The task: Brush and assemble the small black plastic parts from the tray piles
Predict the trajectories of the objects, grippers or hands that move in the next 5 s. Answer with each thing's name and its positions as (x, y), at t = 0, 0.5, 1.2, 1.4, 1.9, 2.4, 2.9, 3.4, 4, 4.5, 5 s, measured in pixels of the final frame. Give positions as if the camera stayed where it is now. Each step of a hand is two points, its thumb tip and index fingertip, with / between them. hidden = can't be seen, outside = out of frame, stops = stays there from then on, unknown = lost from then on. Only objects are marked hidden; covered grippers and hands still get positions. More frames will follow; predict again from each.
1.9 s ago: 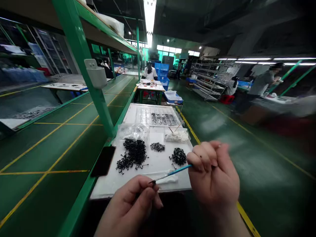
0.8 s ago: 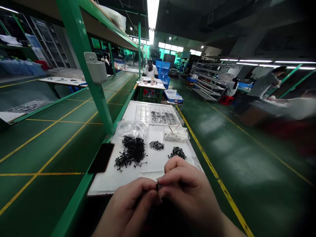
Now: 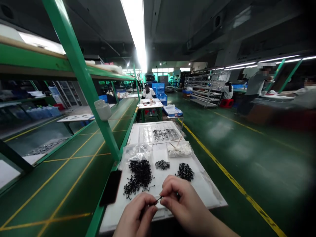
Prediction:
thin blue-handled brush: hidden hidden hidden (185, 193) (182, 190) (189, 176) hidden hidden hidden hidden hidden
small black plastic stem part: (158, 199) (154, 208) (169, 209) (168, 208) (165, 202) (161, 204) (153, 205) (154, 211) (172, 211) (169, 208) (172, 200)
right hand: (163, 203)/(164, 202) (159, 217)/(161, 211) (181, 196)/(180, 194) (211, 173)/(208, 174) (208, 173)/(210, 170) (219, 159)/(221, 156) (163, 172)/(167, 170) (163, 168)/(166, 167) (179, 211)/(176, 208) (169, 213)/(166, 204) (175, 196)/(177, 198)

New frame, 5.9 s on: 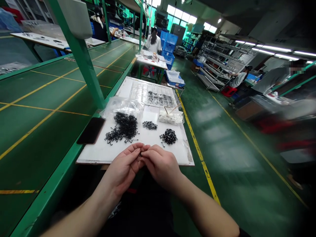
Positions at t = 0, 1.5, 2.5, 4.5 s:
small black plastic stem part: (141, 153) (151, 164) (145, 154) (131, 158)
left hand: (142, 150)/(142, 146) (149, 162)/(156, 166) (145, 156)/(144, 166) (127, 159)/(130, 167)
right hand: (145, 156)/(141, 157) (150, 170)/(151, 164) (217, 134)/(220, 130) (146, 130)/(149, 129)

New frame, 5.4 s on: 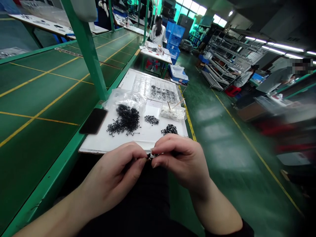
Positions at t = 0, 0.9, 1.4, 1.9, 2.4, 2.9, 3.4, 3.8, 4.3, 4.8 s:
thin blue-handled brush: hidden hidden hidden hidden (171, 130) (170, 151) (176, 144) (173, 145) stops
small black plastic stem part: (149, 156) (147, 151) (143, 151) (135, 147) (135, 148) (142, 147) (149, 154) stops
left hand: (142, 160)/(147, 167) (141, 151)/(145, 156) (139, 148)/(139, 150) (140, 148)/(135, 154) (136, 145)/(135, 151) (140, 147)/(137, 155) (150, 154)/(150, 158) (153, 157)/(150, 162) (153, 157)/(150, 161) (152, 155)/(150, 159)
right hand: (148, 164)/(151, 155) (147, 154)/(145, 153) (145, 156)/(147, 156) (153, 127)/(154, 128) (149, 127)/(151, 125) (184, 119)/(182, 116) (225, 111)/(225, 112) (221, 111)/(220, 113) (219, 109)/(223, 113) (215, 112)/(212, 113)

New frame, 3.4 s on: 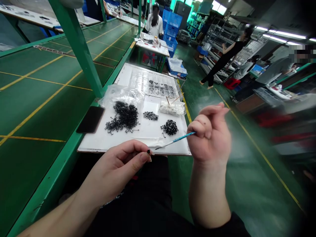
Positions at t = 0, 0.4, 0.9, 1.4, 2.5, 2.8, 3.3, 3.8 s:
small black plastic stem part: (149, 152) (150, 154) (151, 154) (150, 153) (153, 157) (150, 158) (145, 150) (165, 132)
left hand: (149, 152)/(149, 155) (153, 154)/(150, 160) (152, 154)/(150, 159) (151, 153)/(150, 157) (146, 158)/(149, 162) (146, 157)/(150, 162) (137, 149)/(142, 153) (132, 138)/(132, 136)
right hand: (228, 104)/(227, 105) (223, 104)/(222, 106) (220, 101)/(224, 105) (217, 105)/(214, 106) (156, 162)/(159, 158) (150, 164)/(151, 159) (147, 151)/(145, 151) (168, 134)/(166, 136)

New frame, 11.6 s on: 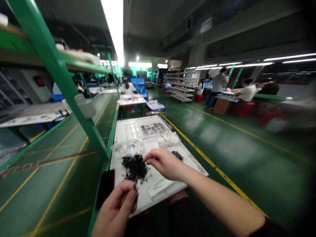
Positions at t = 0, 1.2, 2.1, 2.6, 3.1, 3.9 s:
thin blue-handled brush: hidden hidden (160, 182) (172, 176) (171, 171) (171, 172)
small black plastic stem part: hidden (150, 191) (144, 191) (144, 191) (145, 190) (143, 184)
right hand: (148, 163)/(143, 164) (155, 185)/(153, 188) (188, 165)/(187, 162) (198, 166)/(208, 162) (203, 162)/(206, 157) (199, 162)/(202, 158)

